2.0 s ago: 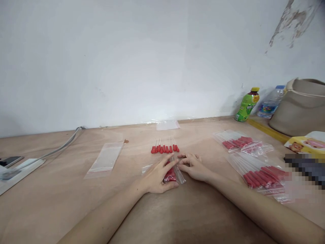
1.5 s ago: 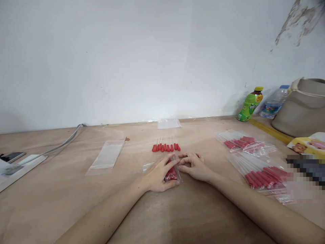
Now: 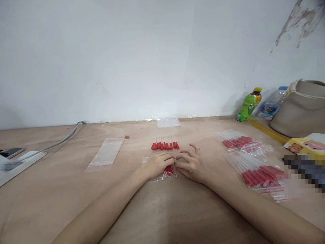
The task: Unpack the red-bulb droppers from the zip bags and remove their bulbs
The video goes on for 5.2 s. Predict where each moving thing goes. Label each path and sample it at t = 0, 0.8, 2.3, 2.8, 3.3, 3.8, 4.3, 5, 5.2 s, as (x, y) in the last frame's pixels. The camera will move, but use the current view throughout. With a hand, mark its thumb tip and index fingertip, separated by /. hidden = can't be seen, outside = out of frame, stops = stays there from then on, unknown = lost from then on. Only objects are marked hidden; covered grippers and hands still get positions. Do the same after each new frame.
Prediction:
bunch of red-bulb droppers: hidden hidden (166, 164) (175, 161) (199, 133) (181, 142) stops
right hand: (179, 165)/(175, 167) (178, 164)/(175, 168) (169, 167)/(168, 163) (182, 159)/(183, 157) (202, 134)/(202, 132) (183, 147)/(178, 145) (182, 149)/(179, 142) (187, 146)/(186, 145) (176, 163)/(176, 164)

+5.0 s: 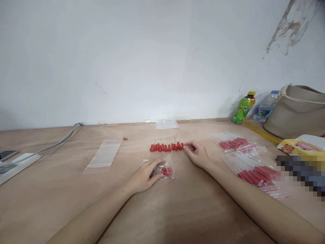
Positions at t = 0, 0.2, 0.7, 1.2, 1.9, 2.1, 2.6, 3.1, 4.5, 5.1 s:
clear zip bag: (162, 168) (162, 168) (162, 169) (162, 169) (160, 170) (160, 170) (160, 170) (161, 170) (108, 151) (104, 153)
clear zip bag: (248, 170) (248, 170) (248, 170) (248, 170) (248, 170) (248, 170) (248, 170) (248, 170) (244, 170) (243, 176)
bunch of red-bulb droppers: (164, 171) (163, 172) (164, 171) (174, 160) (182, 132) (170, 141) (169, 143) (169, 143) hidden hidden
left hand: (163, 174)/(165, 161) (163, 174)/(166, 162) (163, 174)/(165, 161) (161, 176)/(167, 159) (164, 188)/(174, 176) (166, 198)/(176, 182) (166, 199)/(175, 181) (165, 197)/(174, 175) (101, 151)/(101, 150) (150, 159)/(151, 157)
right hand: (185, 147)/(184, 147) (174, 165)/(174, 166) (170, 174)/(169, 172) (175, 159)/(176, 157) (185, 134)/(184, 131) (171, 144)/(168, 143) (176, 160)/(172, 157) (178, 177)/(171, 170) (234, 166)/(241, 159) (226, 164)/(232, 161)

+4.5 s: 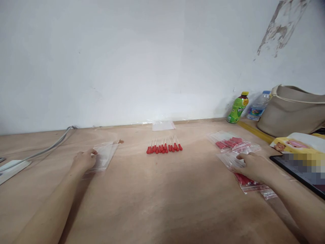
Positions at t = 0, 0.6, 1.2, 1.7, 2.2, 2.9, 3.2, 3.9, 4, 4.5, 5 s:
clear zip bag: (241, 169) (239, 176) (239, 173) (240, 171) (163, 180) (160, 177) (161, 178) (159, 179) stops
left hand: (96, 155)/(97, 154) (147, 162)/(148, 160) (152, 168)/(155, 168) (152, 168)/(154, 169) (151, 166)/(155, 165) (150, 170)/(147, 172) (164, 173)/(169, 168) (166, 170)/(173, 172) (166, 170)/(173, 172) (168, 169)/(172, 173) (169, 167)/(168, 172)
right hand: (231, 165)/(237, 158) (223, 164)/(229, 161) (228, 161)/(236, 158) (225, 166)/(231, 165) (162, 186)/(162, 177) (174, 171)/(181, 175) (174, 170)/(175, 172) (177, 174)/(176, 176) (177, 174)/(177, 176) (175, 170)/(175, 174) (177, 168)/(176, 173)

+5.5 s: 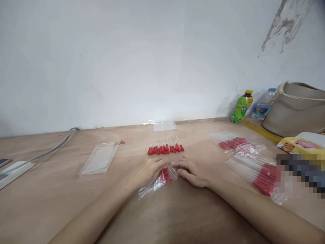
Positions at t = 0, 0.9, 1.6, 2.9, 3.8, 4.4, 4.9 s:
clear zip bag: (159, 180) (161, 173) stops
bunch of red-bulb droppers: hidden hidden (168, 167) (172, 168) (172, 165) (185, 152) (176, 138)
left hand: (163, 166)/(170, 165) (163, 181)/(163, 158) (162, 177)/(165, 161) (160, 174)/(165, 162) (160, 175)/(164, 162) (157, 177)/(161, 163) (158, 177)/(162, 164)
right hand: (178, 172)/(172, 170) (170, 166)/(167, 166) (169, 172)/(168, 168) (176, 176)/(171, 164) (176, 170)/(173, 162) (189, 147)/(189, 145) (179, 141)/(174, 141)

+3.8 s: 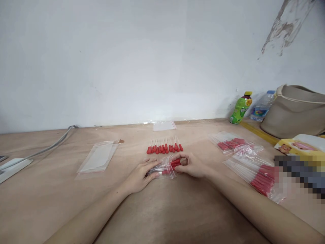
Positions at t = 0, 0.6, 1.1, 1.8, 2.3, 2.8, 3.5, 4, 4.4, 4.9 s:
clear zip bag: (161, 169) (160, 171) (159, 171) (160, 170) (160, 171) (160, 174) (159, 174) (156, 172) (152, 174) (152, 172)
bunch of red-bulb droppers: (171, 164) (184, 151) (176, 137) (169, 144) (170, 145) (170, 145) hidden hidden hidden hidden
bunch of red-bulb droppers: (162, 172) (161, 172) (161, 172) (161, 172) (161, 172) (166, 173) (188, 138) (158, 167) (141, 146) (145, 148)
left hand: (159, 174)/(163, 161) (156, 176)/(160, 162) (157, 175)/(161, 163) (157, 176)/(161, 163) (157, 176)/(161, 163) (158, 184)/(163, 164) (157, 178)/(160, 163) (162, 165)/(162, 167) (147, 145)/(142, 142) (149, 147)/(145, 145)
right hand: (175, 169)/(172, 161) (189, 147)/(188, 145) (178, 140)/(173, 140) (167, 150)/(165, 145) (175, 167)/(173, 166) (168, 177)/(169, 173) (192, 141)/(191, 137) (167, 182)/(157, 178) (168, 188)/(164, 182) (167, 189)/(164, 184)

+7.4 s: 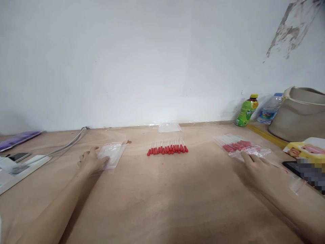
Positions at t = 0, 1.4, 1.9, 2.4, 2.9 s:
clear zip bag: (264, 174) (170, 172) (172, 172) (171, 171) (170, 171)
left hand: (111, 154)/(102, 150) (169, 175)/(177, 168) (177, 166)/(183, 165) (178, 167)/(183, 169) (181, 170)/(183, 171)
right hand: (251, 163)/(243, 156) (184, 169)/(183, 171) (183, 169)/(182, 169) (184, 168)/(186, 172) (184, 168)/(185, 172)

